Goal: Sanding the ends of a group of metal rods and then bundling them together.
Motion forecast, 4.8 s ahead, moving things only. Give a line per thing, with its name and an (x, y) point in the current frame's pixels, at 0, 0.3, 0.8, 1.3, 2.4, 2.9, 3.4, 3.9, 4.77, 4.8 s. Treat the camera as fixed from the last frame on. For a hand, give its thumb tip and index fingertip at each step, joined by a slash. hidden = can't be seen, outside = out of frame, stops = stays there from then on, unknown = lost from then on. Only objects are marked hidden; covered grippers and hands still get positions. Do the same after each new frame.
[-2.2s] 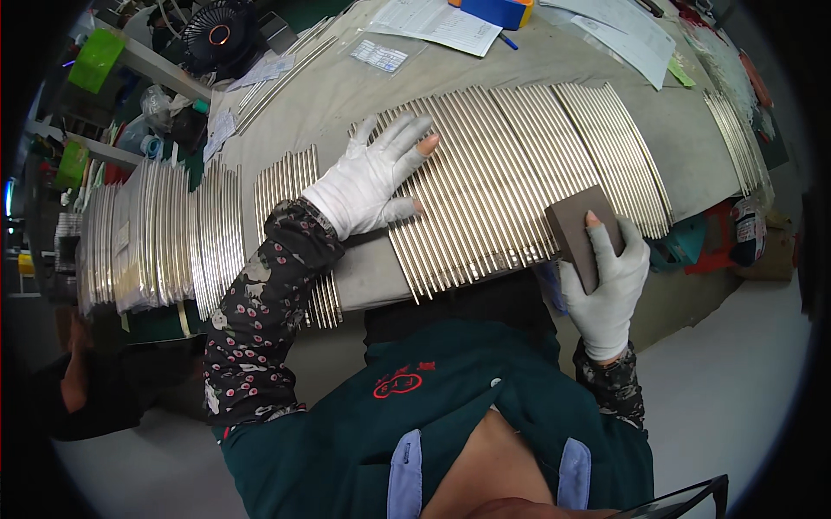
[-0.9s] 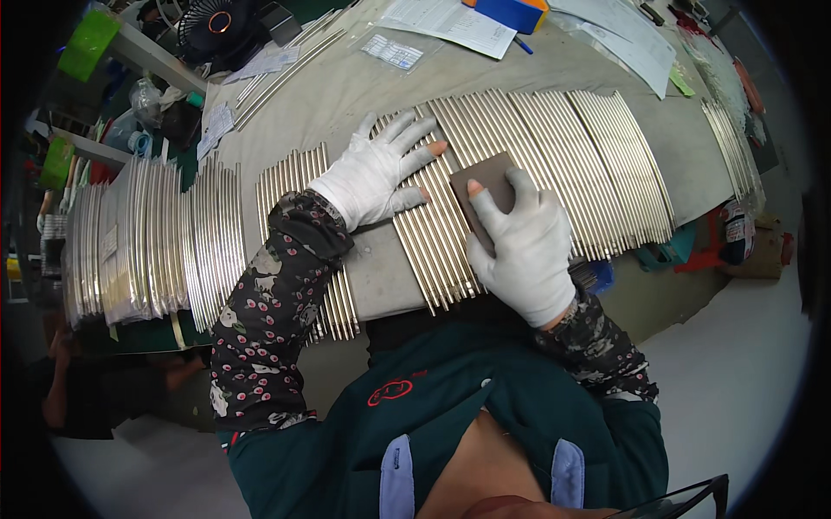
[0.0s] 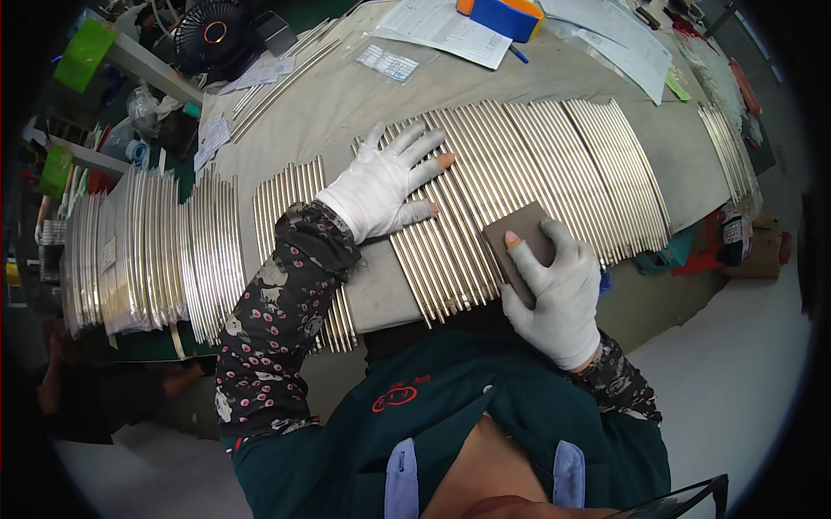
brown sanding block: (523, 252) (508, 238) (493, 206) (529, 253) (500, 242) (521, 247) (477, 205) (503, 247) (499, 237) (507, 253)
right hand: (514, 286)/(513, 236) (501, 275)/(498, 227) (486, 238)/(482, 188) (521, 287)/(522, 238) (495, 280)/(492, 232) (516, 287)/(515, 236) (474, 245)/(471, 195) (494, 279)/(490, 230) (490, 273)/(485, 220) (501, 294)/(496, 243)

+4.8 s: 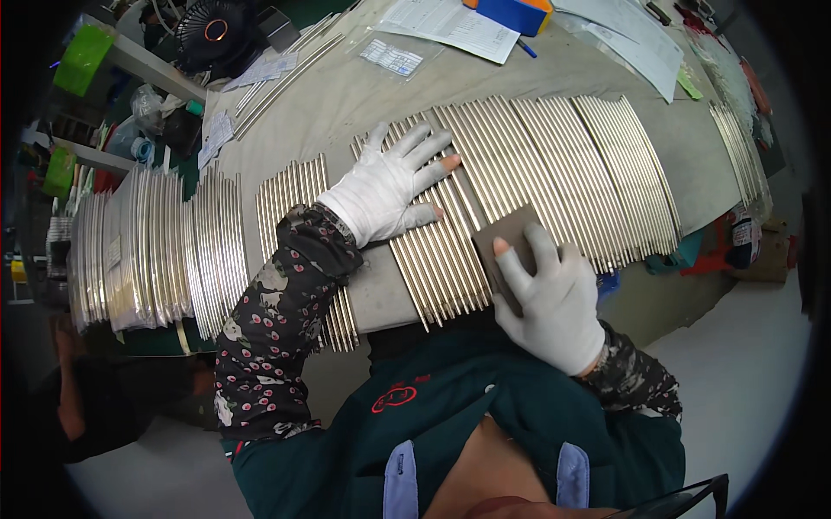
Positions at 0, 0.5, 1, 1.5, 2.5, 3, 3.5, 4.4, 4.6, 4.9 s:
brown sanding block: (513, 254) (579, 258) (619, 249) (557, 259) (531, 268) (614, 250) (611, 249) (496, 272) (490, 261) (488, 263)
left hand: (431, 213)/(455, 154) (430, 210)/(452, 151) (519, 343)/(555, 248) (435, 214)/(452, 150) (430, 210)/(452, 150) (501, 372)/(536, 318) (459, 359)/(485, 307) (392, 139)/(382, 119) (396, 136)/(383, 118) (396, 131)/(384, 118)
right hand: (506, 296)/(502, 243) (567, 299)/(581, 237) (602, 282)/(633, 223) (547, 299)/(564, 242) (534, 308)/(527, 256) (603, 283)/(625, 229) (600, 281)/(621, 230) (481, 319)/(488, 261) (480, 306)/(479, 252) (478, 305)/(479, 255)

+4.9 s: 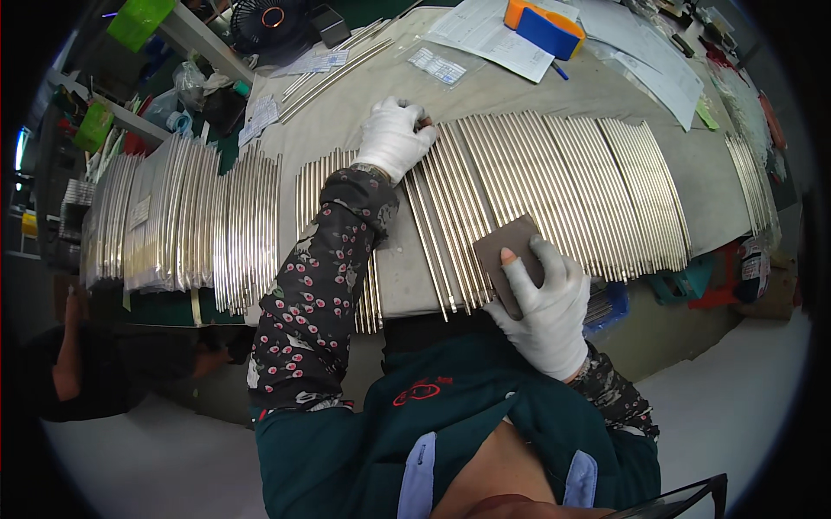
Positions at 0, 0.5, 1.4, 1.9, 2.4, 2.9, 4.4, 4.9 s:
brown sanding block: (512, 263) (511, 259) (471, 229) (464, 223) (478, 218) (608, 229) hidden (612, 247)
single metal rod: (451, 217) (454, 201) (446, 196) (443, 192) (448, 196) (451, 218) hidden hidden
left hand: (435, 135)/(423, 122) (434, 108)/(429, 106) (423, 104)/(423, 103) (419, 101)/(418, 100) (423, 105)/(425, 105) (433, 137)/(407, 117) (506, 345)/(540, 289) (518, 346)/(551, 290)
right hand: (497, 305)/(506, 252) (497, 303)/(508, 249) (467, 269)/(466, 221) (463, 265)/(458, 221) (484, 250)/(483, 199) (593, 257)/(615, 208) unknown

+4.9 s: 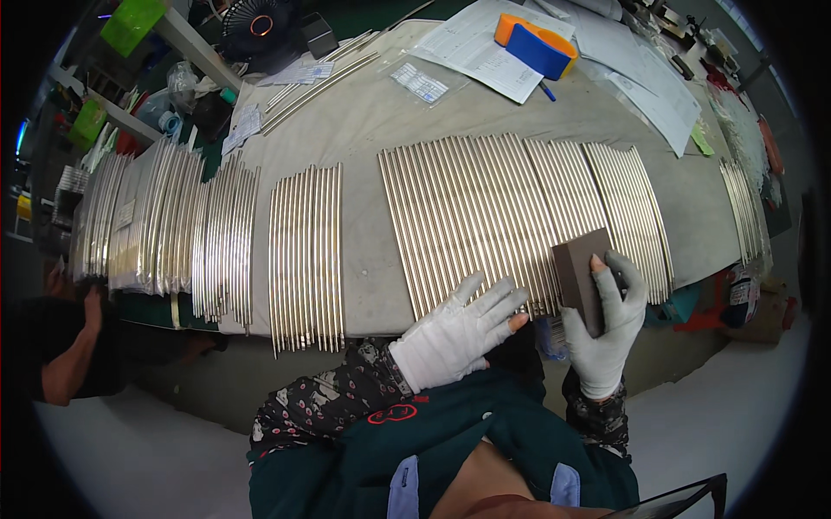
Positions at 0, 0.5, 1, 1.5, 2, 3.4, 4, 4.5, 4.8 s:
brown sanding block: (584, 278) (592, 263) (532, 193) (504, 160) (473, 176) (549, 161) (646, 282) (635, 288) (629, 289)
left hand: (485, 369)/(520, 317) (494, 477)/(539, 444) (498, 344)/(516, 282) (497, 336)/(517, 282) (494, 338)/(514, 287) (491, 333)/(516, 278) (518, 375)/(561, 338) (512, 359)/(552, 318) (511, 382)/(539, 365)
right hand: (568, 313)/(596, 259) (577, 301)/(601, 243) (530, 222)/(540, 180) (497, 186)/(499, 151) (467, 214)/(463, 182) (541, 176)/(549, 148) (634, 301)/(657, 271) (624, 304)/(647, 273) (615, 305)/(640, 273)

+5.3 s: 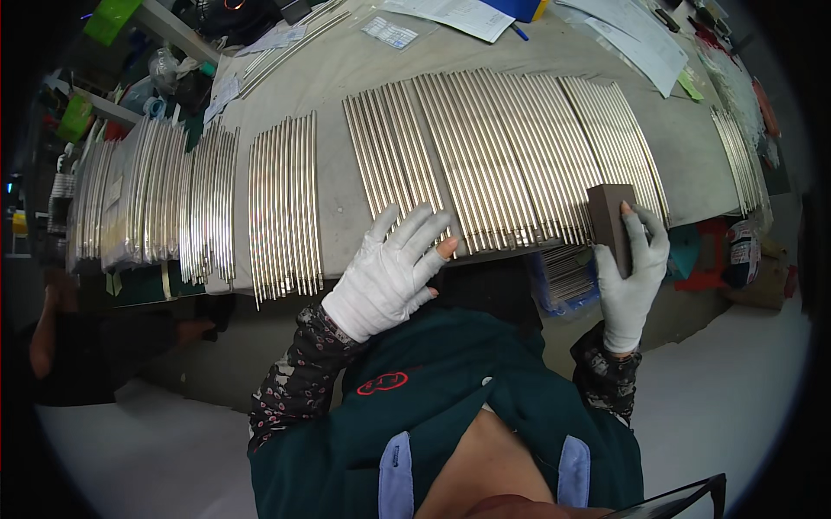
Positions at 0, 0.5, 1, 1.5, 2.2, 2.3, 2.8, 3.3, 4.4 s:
brown sanding block: (612, 227) (591, 224) (528, 250) (478, 222) (492, 253) (479, 243) (603, 237) (684, 207) (696, 158)
bunch of metal rods: (434, 169) (433, 167) (438, 172) (438, 175) (435, 174) (435, 175) (442, 176) (455, 162) (454, 163)
left hand: (429, 297)/(464, 233) (428, 300)/(468, 245) (418, 179)/(443, 129) (419, 187)/(439, 139) (412, 197)/(436, 141) (413, 197)/(436, 142) (418, 189)/(447, 139) (520, 357)/(576, 331) (588, 264)/(611, 217)
right hand: (602, 248)/(624, 207) (578, 248)/(602, 201) (515, 285)/(525, 235) (472, 260)/(474, 208) (487, 292)/(486, 240) (474, 280)/(472, 229) (584, 270)/(608, 222) (664, 222)/(693, 195) (623, 180)/(642, 136)

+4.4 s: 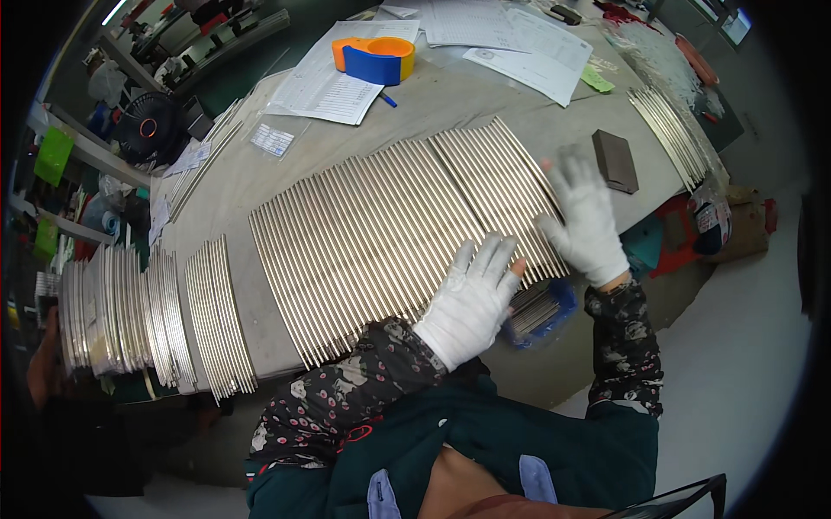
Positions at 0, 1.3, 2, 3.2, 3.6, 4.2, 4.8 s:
bunch of metal rods: (351, 253) (348, 255) (369, 253) (374, 250) (384, 282) (381, 288) (384, 301)
left hand: (508, 314)/(521, 262) (280, 318)/(279, 278) (303, 321)/(299, 286) (300, 216)/(281, 188) (328, 234)/(305, 201) (323, 357)/(354, 312) (420, 312)/(440, 290)
right hand: (533, 216)/(545, 161) (509, 229)/(508, 178) (501, 94)/(504, 92) (352, 206)/(339, 171) (330, 248)/(334, 189) (463, 320)/(456, 329) (428, 374)/(403, 377)

